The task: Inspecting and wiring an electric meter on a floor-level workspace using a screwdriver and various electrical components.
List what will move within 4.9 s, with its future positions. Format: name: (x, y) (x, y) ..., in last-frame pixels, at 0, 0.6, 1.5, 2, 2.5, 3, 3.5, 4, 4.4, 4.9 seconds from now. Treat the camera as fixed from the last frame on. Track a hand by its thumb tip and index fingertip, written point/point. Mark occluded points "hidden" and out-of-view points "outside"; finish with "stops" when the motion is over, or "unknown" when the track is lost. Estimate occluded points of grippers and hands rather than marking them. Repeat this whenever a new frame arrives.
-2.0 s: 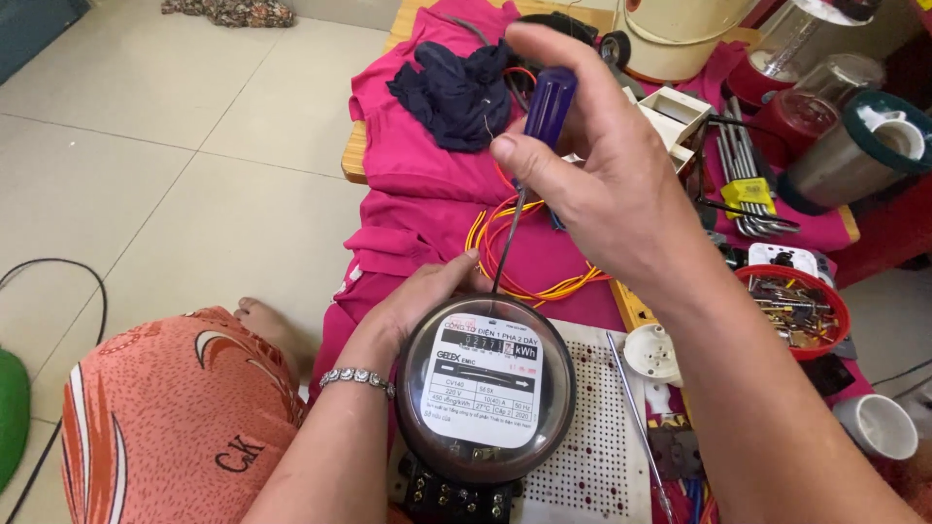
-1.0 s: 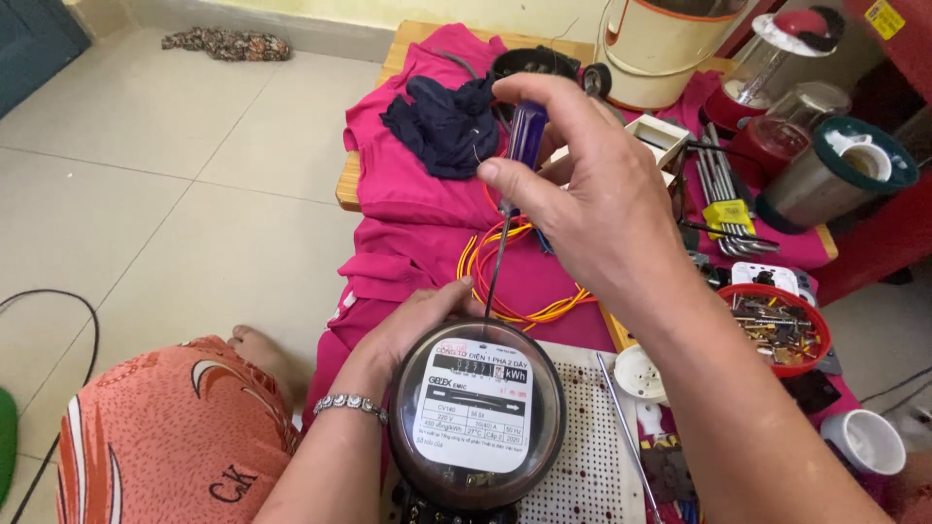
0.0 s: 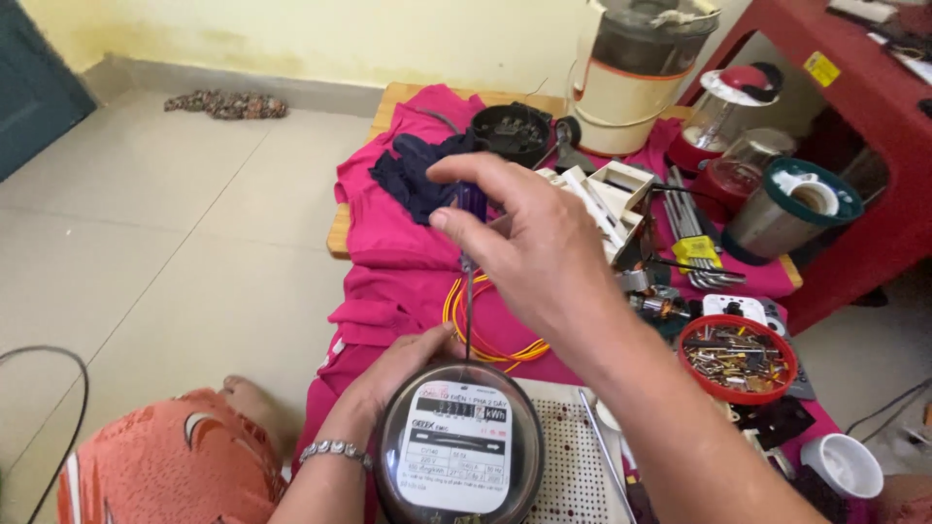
right hand: (445, 226)/(433, 180) (462, 232)/(419, 163) (436, 235)/(420, 184) (426, 240)/(417, 192) (442, 261)/(421, 229) (468, 248)/(438, 188) (441, 253)/(418, 208) (442, 248)/(460, 195) (445, 255)/(418, 186) (443, 245)/(447, 168)

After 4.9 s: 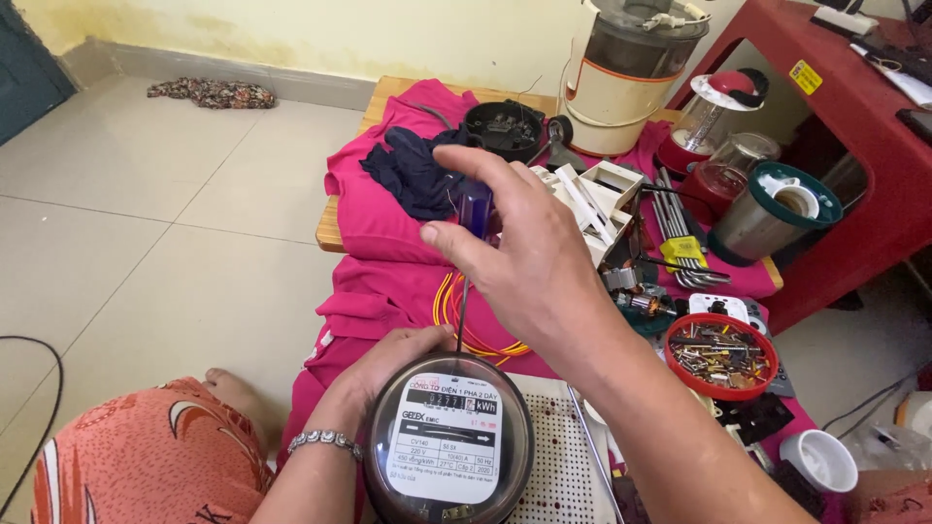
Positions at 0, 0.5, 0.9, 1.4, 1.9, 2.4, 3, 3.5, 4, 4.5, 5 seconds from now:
purple-handled screwdriver: (472, 230) (452, 225) (452, 224) (463, 222) (458, 231) (443, 234) (443, 235) (447, 225) (454, 225) (444, 224) (456, 231)
right hand: (439, 236)/(444, 159) (435, 238)/(413, 143) (431, 237)/(416, 158) (447, 230)/(421, 191) (422, 239)/(418, 195) (424, 248)/(395, 184) (437, 248)/(393, 172) (436, 238)/(412, 146) (442, 240)/(419, 133) (431, 239)/(409, 131) (439, 240)/(408, 184)

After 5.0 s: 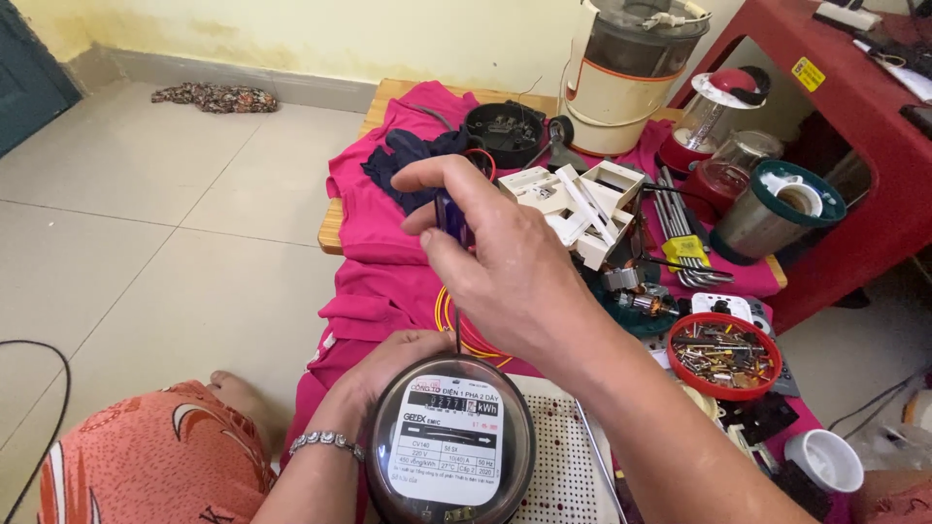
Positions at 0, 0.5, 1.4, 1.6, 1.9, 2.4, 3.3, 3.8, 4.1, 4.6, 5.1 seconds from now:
purple-handled screwdriver: (453, 233) (461, 229) (520, 212) (526, 241) (564, 268) (624, 333) (643, 429) (658, 402) stops
left hand: (448, 341)/(448, 362) (448, 341)/(451, 365) (451, 359)/(466, 362) (454, 363)/(463, 362) (460, 368)/(468, 366) (458, 361)/(460, 355) (458, 366)/(468, 364) (463, 362)/(471, 363) (445, 334)/(448, 340) (439, 335)/(443, 351) (441, 328)/(445, 359)
right hand: (436, 242)/(405, 187) (438, 243)/(420, 151) (510, 215)/(510, 176) (519, 245)/(517, 204) (561, 278)/(579, 246) (637, 334)/(662, 326) (653, 448)/(647, 406) (663, 447)/(670, 400) (501, 358)/(495, 355) (448, 357)/(487, 350) (451, 358)/(477, 356)

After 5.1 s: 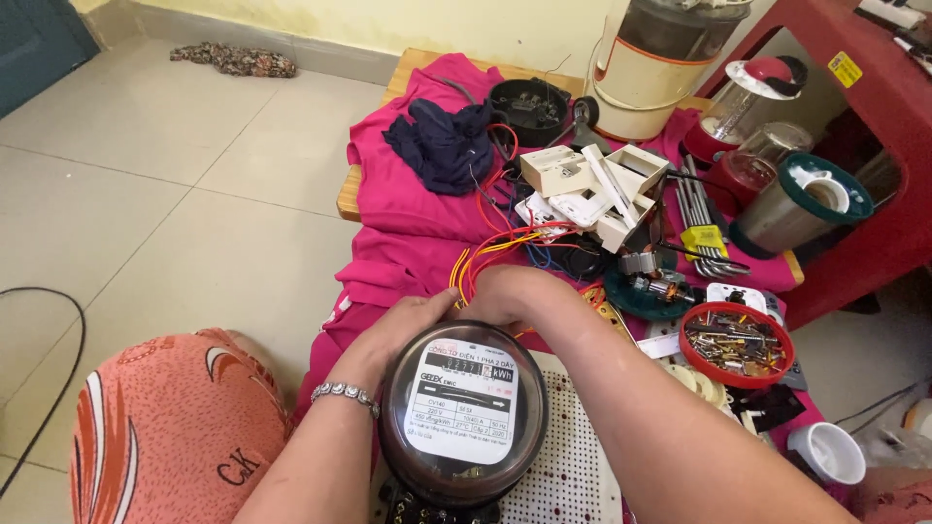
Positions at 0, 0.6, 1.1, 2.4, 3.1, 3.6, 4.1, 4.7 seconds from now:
red-handled screwdriver: (626, 494) (626, 494) (626, 494) (626, 494) (626, 494) (627, 504) (629, 433) (569, 409)
left hand: (458, 296)/(459, 327) (464, 292)/(461, 329) (457, 297)/(461, 321) (475, 315)/(474, 319) (478, 306)/(445, 319) (410, 305)/(432, 313) (547, 482)/(572, 440) (521, 522)/(533, 435)
right hand: (467, 325)/(491, 326) (474, 324)/(490, 320) (467, 322)/(487, 324) (674, 429)/(678, 408) (634, 465)/(635, 462) (629, 508)/(632, 470) (636, 438)/(593, 418) (560, 434)/(534, 459)

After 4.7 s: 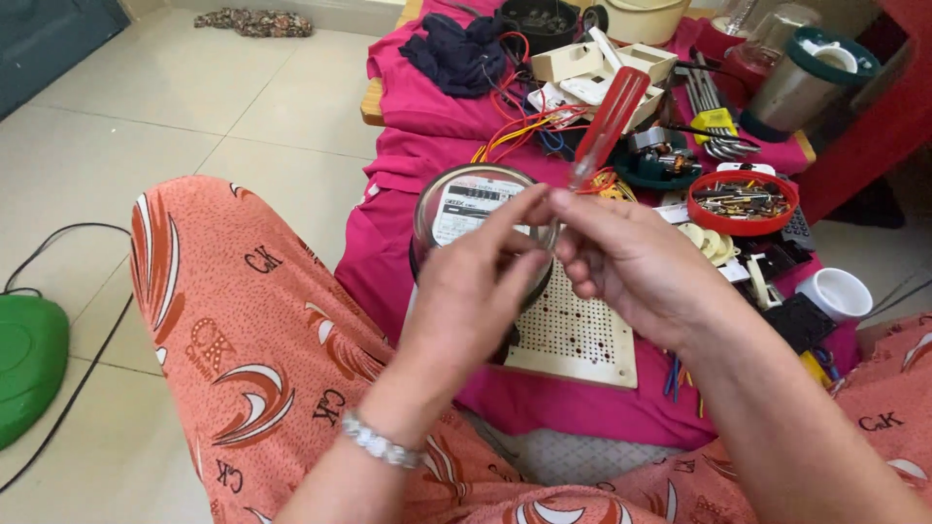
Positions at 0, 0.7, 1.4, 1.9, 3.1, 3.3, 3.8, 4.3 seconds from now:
red-handled screwdriver: (574, 186) (504, 176) (501, 184) (506, 170) (482, 164) (477, 171) (479, 165) (480, 163)
left hand: (534, 266)/(541, 185) (486, 244)/(491, 190) (481, 251)/(489, 196) (489, 252)/(493, 226) (479, 250)/(488, 225) (483, 251)/(483, 234) (479, 254)/(479, 237) (483, 260)/(485, 231)
right hand: (565, 195)/(545, 228) (504, 200)/(496, 192) (501, 211)/(491, 201) (479, 169)/(491, 130) (465, 156)/(461, 89) (457, 163)/(447, 78) (476, 167)/(468, 116) (479, 165)/(465, 102)

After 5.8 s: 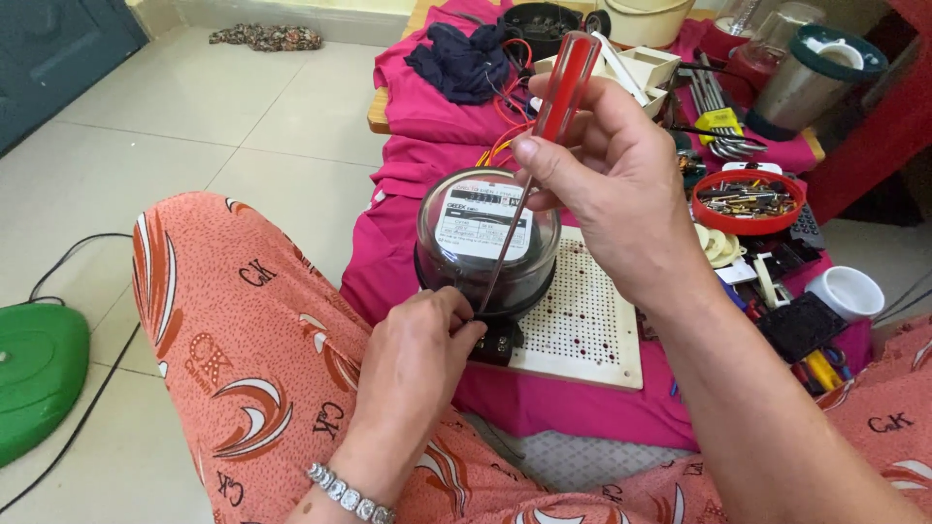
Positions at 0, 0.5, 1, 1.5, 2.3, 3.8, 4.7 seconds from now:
red-handled screwdriver: (537, 163) (650, 163) (830, 204) (822, 236) (731, 208) (628, 116) (596, 58)
small metal screw: hidden (500, 301) (703, 225) (742, 170) hidden hidden hidden
left hand: (473, 331)/(461, 325) (496, 314)/(487, 303) (694, 231)/(694, 230) (737, 174)/(735, 175) (516, 181)/(491, 185) (487, 204)/(473, 197) (486, 203)/(489, 208)
right hand: (529, 152)/(531, 85) (646, 150)/(661, 89) (845, 171)/(851, 151) (818, 209)/(818, 197) (729, 187)/(726, 173) (624, 98)/(632, 74) (600, 33)/outside

